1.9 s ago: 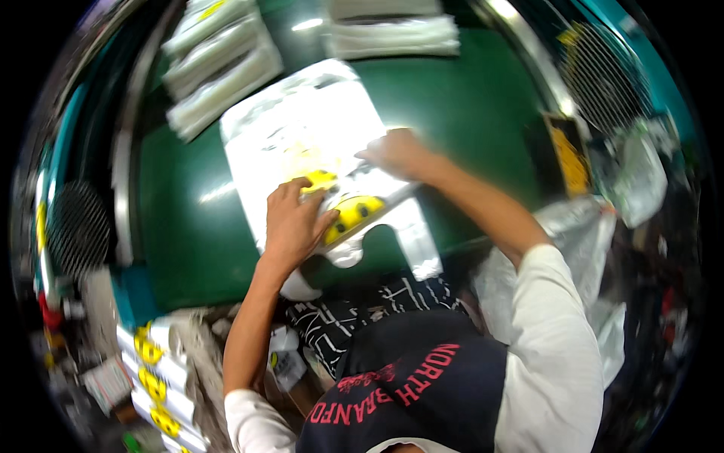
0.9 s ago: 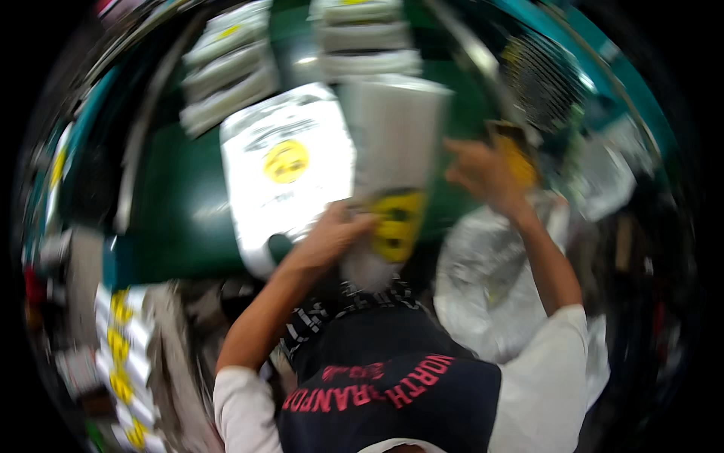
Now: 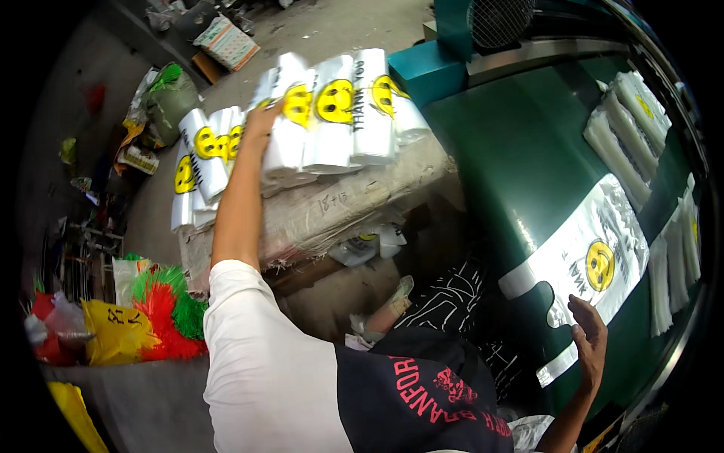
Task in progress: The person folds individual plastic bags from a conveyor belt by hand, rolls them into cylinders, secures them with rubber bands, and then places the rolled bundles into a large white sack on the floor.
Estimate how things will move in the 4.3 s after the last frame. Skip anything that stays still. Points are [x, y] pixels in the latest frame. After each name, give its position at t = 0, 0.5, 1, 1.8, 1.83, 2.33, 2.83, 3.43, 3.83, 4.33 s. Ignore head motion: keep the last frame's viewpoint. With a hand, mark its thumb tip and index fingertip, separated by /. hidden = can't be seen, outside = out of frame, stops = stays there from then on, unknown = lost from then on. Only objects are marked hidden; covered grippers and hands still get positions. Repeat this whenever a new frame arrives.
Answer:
white smiley-face plastic bag bundle: [288, 113] [338, 114] [367, 112] stops
white smiley-face plastic bag bundle: [596, 266] [596, 266] [596, 266] [603, 263] [603, 263] [602, 245] [567, 303] [573, 304] [571, 303] [574, 326]
left hand: [286, 100]/[285, 106] [324, 91]/[320, 67] [506, 250]/[539, 253] [552, 290]/[560, 286] [556, 288]/[563, 284] [578, 281]/[596, 281] [553, 313]/[565, 289] [533, 298]/[558, 287] [573, 298]/[589, 277] [575, 329]/[565, 321]
right hand: [580, 325]/[582, 299] [538, 391]/[577, 361] [554, 366]/[577, 349] [572, 322]/[586, 304] [574, 320]/[589, 300] [616, 291]/[613, 305] [596, 332]/[603, 323] [564, 350]/[580, 332] [595, 311]/[593, 316] [604, 434]/[604, 436]

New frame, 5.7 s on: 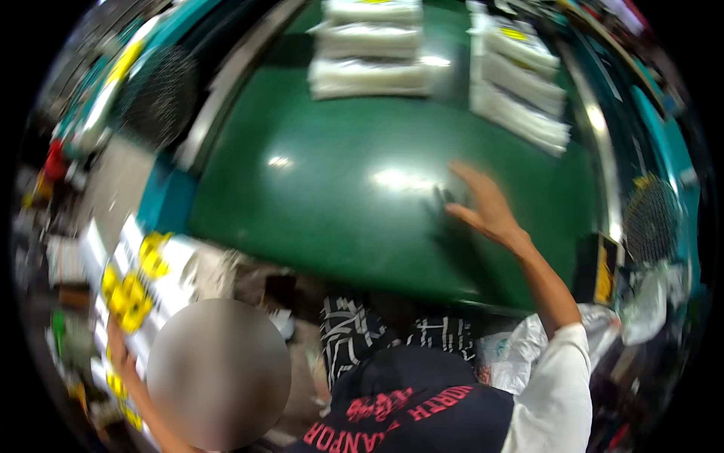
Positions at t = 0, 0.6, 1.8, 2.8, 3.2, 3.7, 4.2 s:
white smiley-face plastic bag bundle: [518, 118] [518, 132] [470, 269] [422, 179] [441, 196] [443, 207] [430, 198]
left hand: [144, 305]/[145, 306] [311, 206]/[313, 178] [394, 123]/[390, 93] [351, 225]/[341, 192] [377, 239]/[380, 212] [373, 298]/[371, 269] [428, 278]/[440, 233]
right hand: [455, 212]/[459, 166] [515, 149]/[514, 146] [595, 191]/[589, 169] [455, 251]/[460, 232] [492, 251]/[494, 234] [497, 282]/[497, 270] [470, 260]/[461, 241]

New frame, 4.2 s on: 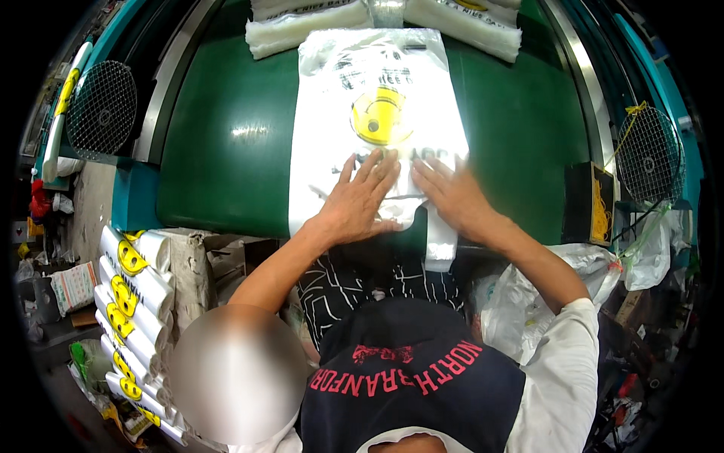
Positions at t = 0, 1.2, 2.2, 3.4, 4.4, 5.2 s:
white smiley-face plastic bag bundle: [382, 130] [415, 177] [436, 180] [404, 283] [127, 280] [127, 280]
white smiley-face plastic bag bundle: hidden [374, 101] [374, 101] [374, 101] [379, 116] [384, 118]
left hand: [395, 218]/[399, 167] [404, 218]/[416, 172] [417, 178]/[397, 178] [384, 288]/[375, 262] [320, 187]/[304, 148] [390, 165]/[384, 148]
right hand: [441, 193]/[425, 172] [456, 194]/[461, 156] [593, 196]/[598, 196] [588, 211]/[514, 182] [433, 196]/[441, 164] [428, 164]/[419, 156]

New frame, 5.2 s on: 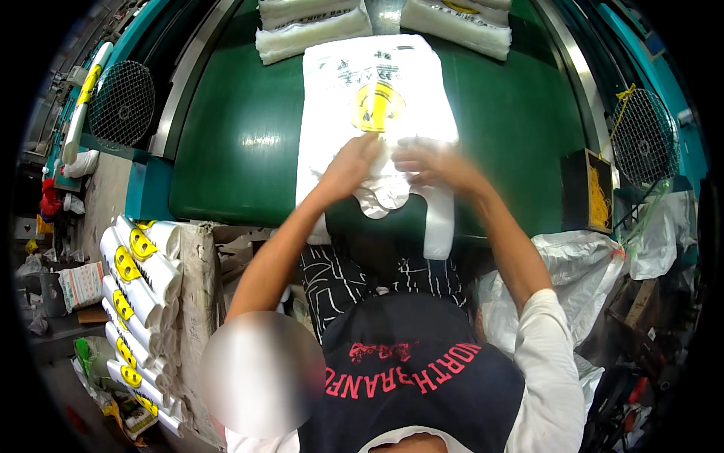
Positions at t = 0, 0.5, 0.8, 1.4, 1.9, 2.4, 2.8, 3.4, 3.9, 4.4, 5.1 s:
white smiley-face plastic bag bundle: [382, 119] [386, 106] [412, 150] [404, 171] [400, 163] [421, 172] [452, 162] [447, 225] [121, 278] [134, 267] [134, 267]
left hand: [387, 159]/[383, 145] [380, 140]/[386, 118] [414, 198]/[429, 158] [397, 215]/[406, 171] [387, 159]/[383, 132] [407, 184]/[393, 182] [448, 186]/[442, 181] [410, 264]/[408, 241] [118, 281]/[125, 290] [298, 224]/[317, 193] [374, 205]/[385, 166]
right hand: [421, 155]/[415, 151] [425, 119]/[440, 126] [455, 120]/[469, 130] [450, 184]/[452, 154] [427, 134]/[440, 139] [594, 184]/[598, 185] [610, 186]/[613, 185] [548, 152]/[500, 140] [401, 196]/[396, 174] [462, 247]/[447, 188] [413, 187]/[426, 180]

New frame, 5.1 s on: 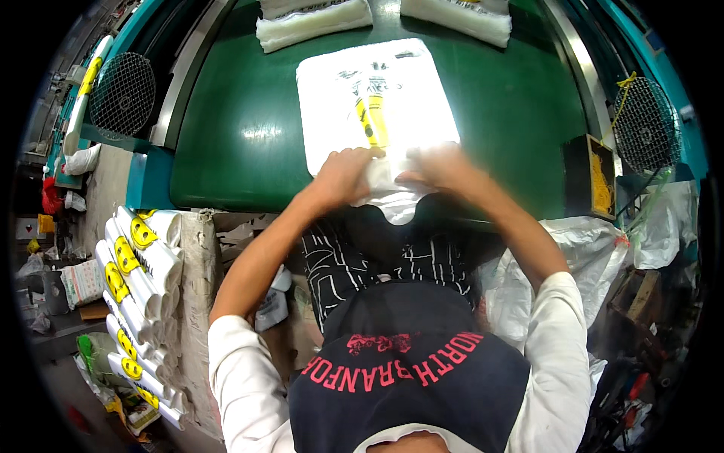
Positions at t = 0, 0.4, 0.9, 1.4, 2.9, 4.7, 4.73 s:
white smiley-face plastic bag bundle: [379, 119] [378, 108] [409, 144] [409, 161] [513, 164] [131, 244] [131, 244]
white smiley-face plastic bag bundle: [315, 25] [315, 25] [315, 25] [315, 25] [315, 25] [373, 133] [377, 139]
left hand: [378, 189]/[389, 150] [375, 173]/[378, 148] [425, 213]/[440, 172] [401, 202]/[410, 156] [489, 198]/[487, 187] [324, 218]/[308, 167] [325, 218]/[313, 171]
right hand: [417, 172]/[430, 164] [426, 162]/[433, 151] [452, 101]/[455, 100] [449, 184]/[447, 153] [518, 186]/[515, 160] [424, 205]/[414, 190] [430, 220]/[420, 202]

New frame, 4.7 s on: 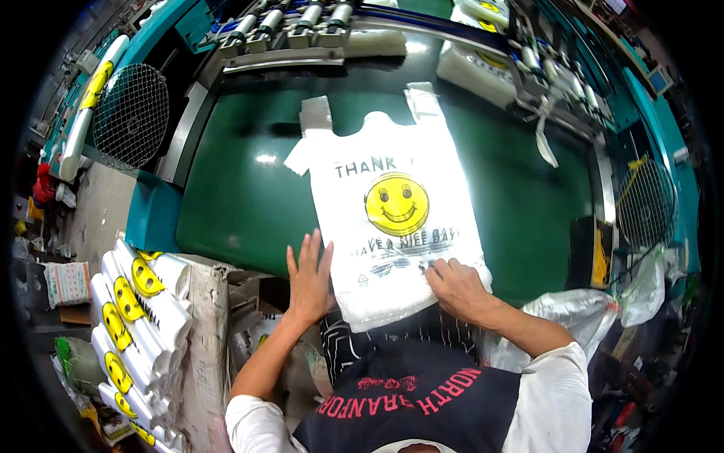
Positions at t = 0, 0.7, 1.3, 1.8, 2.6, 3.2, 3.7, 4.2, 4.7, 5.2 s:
white smiley-face plastic bag bundle: [397, 215] [452, 113] [420, 200] [426, 218] [447, 163] [421, 185] [424, 192] [417, 162] [439, 212] [433, 237]
white plastic cutout scraps: hidden [373, 185] [500, 263] hidden hidden hidden hidden hidden hidden hidden
left hand: [338, 287]/[332, 244] [384, 89]/[377, 82] [331, 219]/[334, 201] [343, 231]/[351, 220] [341, 88]/[345, 99] [344, 214]/[343, 179] [387, 205]/[383, 209] [386, 235]/[388, 209] [434, 281]/[448, 235] [413, 271]/[421, 223]
right hand: [442, 294]/[434, 278] [404, 255]/[412, 227] [504, 270]/[512, 245] [594, 265]/[605, 251] [497, 191]/[484, 173] [446, 236]/[485, 195] [461, 234]/[466, 222] [448, 203]/[458, 204] [470, 163]/[471, 166] [458, 254]/[458, 215]

